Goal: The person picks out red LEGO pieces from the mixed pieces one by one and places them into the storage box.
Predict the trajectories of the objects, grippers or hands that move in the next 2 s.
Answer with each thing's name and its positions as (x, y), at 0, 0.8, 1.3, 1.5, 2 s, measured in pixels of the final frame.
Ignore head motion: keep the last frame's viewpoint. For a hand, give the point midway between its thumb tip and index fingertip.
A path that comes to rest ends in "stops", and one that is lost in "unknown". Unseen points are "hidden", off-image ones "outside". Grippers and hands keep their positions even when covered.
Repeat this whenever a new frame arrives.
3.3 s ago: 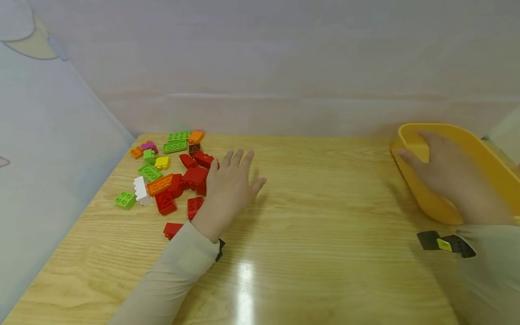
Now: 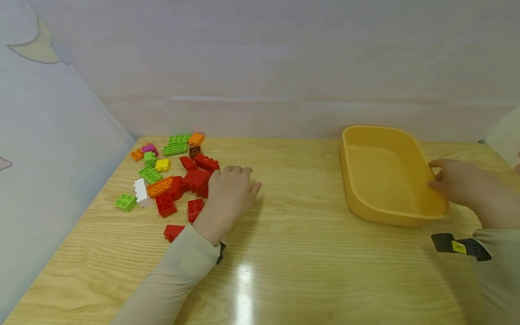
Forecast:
yellow plastic storage box: hidden (341, 170) (314, 166) (305, 164) (280, 165)
left hand: (261, 179) (258, 177) (250, 170) (249, 169) (240, 163)

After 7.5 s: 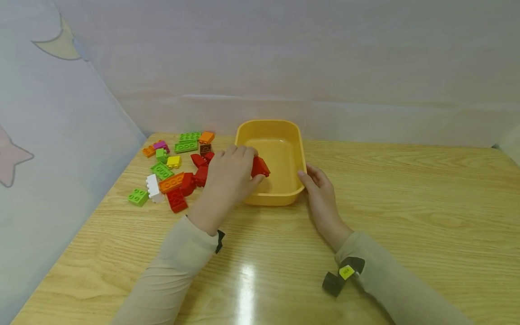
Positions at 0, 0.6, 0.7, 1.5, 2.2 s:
red LEGO block: (259, 167) (258, 176) (258, 176) (252, 184) (252, 184)
left hand: (263, 167) (264, 174) (264, 174) (261, 170) (243, 169)

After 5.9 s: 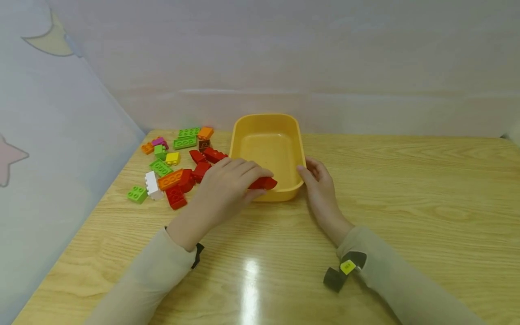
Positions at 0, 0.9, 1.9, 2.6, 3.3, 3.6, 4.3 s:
red sloped LEGO brick: (264, 183) (270, 148) (255, 158) (252, 161) stops
left hand: (275, 184) (278, 148) (264, 158) (261, 156) (266, 157) (262, 157) (236, 164)

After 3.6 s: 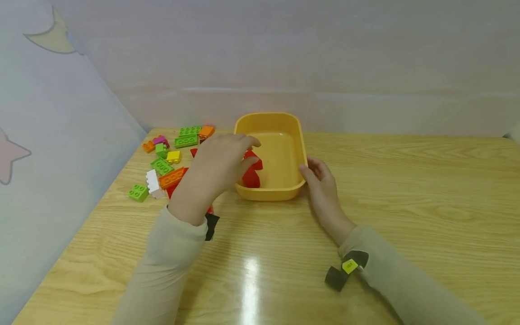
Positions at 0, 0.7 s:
left hand: (264, 156) (237, 163)

